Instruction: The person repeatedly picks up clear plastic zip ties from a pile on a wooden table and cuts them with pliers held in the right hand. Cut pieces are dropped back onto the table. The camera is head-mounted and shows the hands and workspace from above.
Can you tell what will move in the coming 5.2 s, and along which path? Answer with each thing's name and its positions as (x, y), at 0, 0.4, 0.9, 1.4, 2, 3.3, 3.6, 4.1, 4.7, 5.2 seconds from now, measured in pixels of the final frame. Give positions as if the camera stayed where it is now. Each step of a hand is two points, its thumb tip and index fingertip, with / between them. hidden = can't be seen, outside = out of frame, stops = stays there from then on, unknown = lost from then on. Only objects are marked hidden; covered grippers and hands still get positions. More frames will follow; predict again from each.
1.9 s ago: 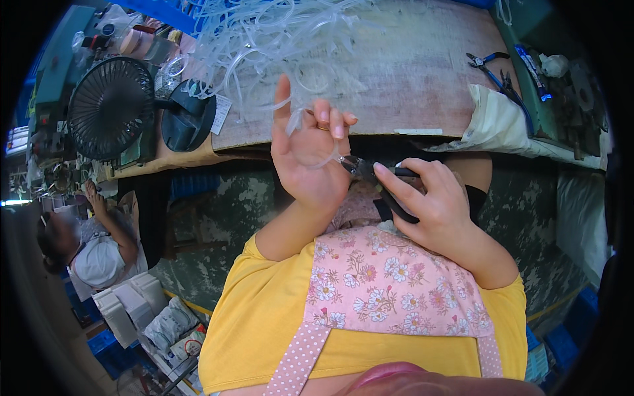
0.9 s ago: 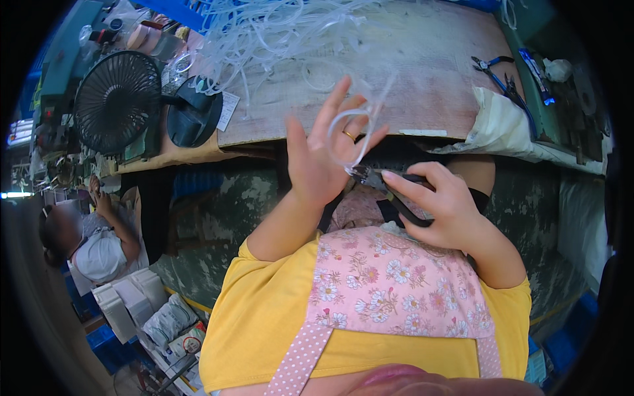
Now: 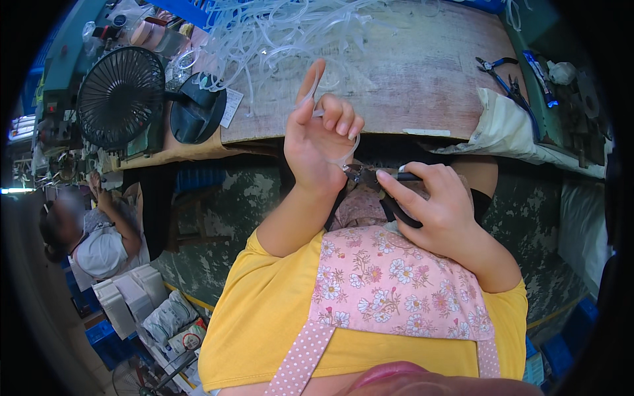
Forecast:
black-handled cutting pliers: (384, 184) (425, 181) (415, 196) (421, 192) (456, 134) (393, 176) (391, 178) (419, 168) (431, 170) (400, 180)
clear plastic zip tie: hidden hidden hidden hidden hidden (318, 127) (320, 131) (352, 118) (337, 128) (353, 146)
left hand: (304, 100)/(319, 60) (288, 73)/(283, 40) (230, 31)/(224, 32) (213, 35)/(219, 27) (356, 79)/(363, 46) (300, 131)/(297, 74) (304, 133)/(301, 74) (330, 109)/(360, 72) (314, 110)/(311, 66) (352, 136)/(359, 92)
right hand: (407, 213)/(383, 179) (430, 212)/(428, 166) (420, 223)/(412, 179) (422, 223)/(417, 176) (456, 187)/(454, 125) (412, 214)/(391, 169) (412, 213)/(388, 173) (423, 198)/(411, 159) (427, 223)/(418, 148) (421, 209)/(406, 170)

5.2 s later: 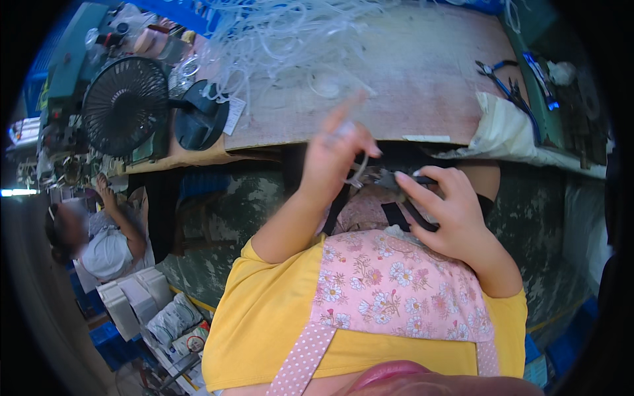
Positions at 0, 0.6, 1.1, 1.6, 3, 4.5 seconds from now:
black-handled cutting pliers: (399, 186) (433, 196) (402, 185) (386, 198) (389, 180) (392, 195)
clear plastic zip tie: (352, 153) (375, 187) hidden hidden hidden hidden
clear plastic zip tie: hidden hidden (311, 124) (347, 137) (337, 130) (340, 150)
left hand: (351, 144)/(358, 100) (224, 65)/(220, 58) (227, 98)/(296, 51) (262, 100)/(349, 67) (304, 116)/(336, 72) (322, 143)/(339, 95)
right hand: (420, 215)/(404, 177) (443, 223)/(430, 185) (415, 216)/(401, 176) (416, 220)/(388, 193) (418, 204)/(390, 176) (409, 217)/(395, 183)

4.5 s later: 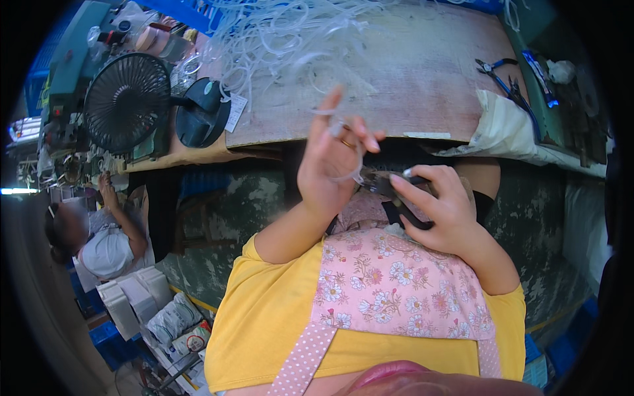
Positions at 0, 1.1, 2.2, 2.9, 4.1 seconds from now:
black-handled cutting pliers: (393, 191) (436, 175) (384, 178) (413, 212) (440, 175)
clear plastic zip tie: hidden hidden (324, 119) (347, 155) hidden
left hand: (324, 138)/(340, 91) (238, 69)/(229, 48) (306, 130)/(325, 56) (367, 198)/(303, 87) (258, 68)/(245, 53)
right hand: (411, 213)/(396, 179) (425, 217)/(430, 148) (413, 209)/(384, 178) (437, 258)/(393, 183) (449, 215)/(444, 159)

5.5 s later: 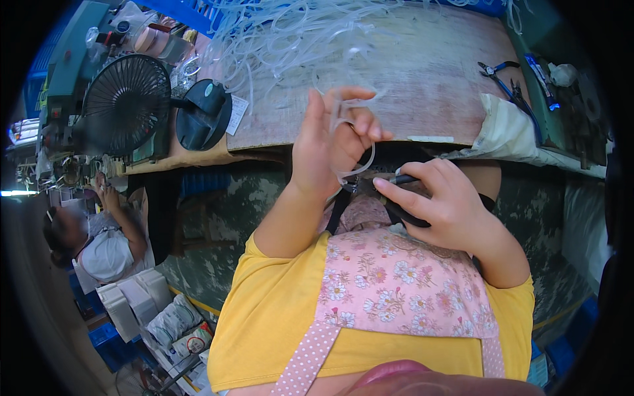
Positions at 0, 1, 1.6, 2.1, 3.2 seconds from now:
black-handled cutting pliers: (384, 190) (393, 183) (393, 179) (421, 202) (446, 184)
clear plastic zip tie: (352, 134) (321, 135) (340, 121) (389, 144) hidden
left hand: (291, 96)/(360, 94) (306, 142)/(296, 66) (320, 125)/(349, 64) (369, 154)/(381, 104) (287, 22)/(277, 12)
right hand: (412, 215)/(383, 184) (414, 215)/(396, 179) (418, 207)/(394, 177) (438, 228)/(418, 186) (446, 217)/(434, 166)

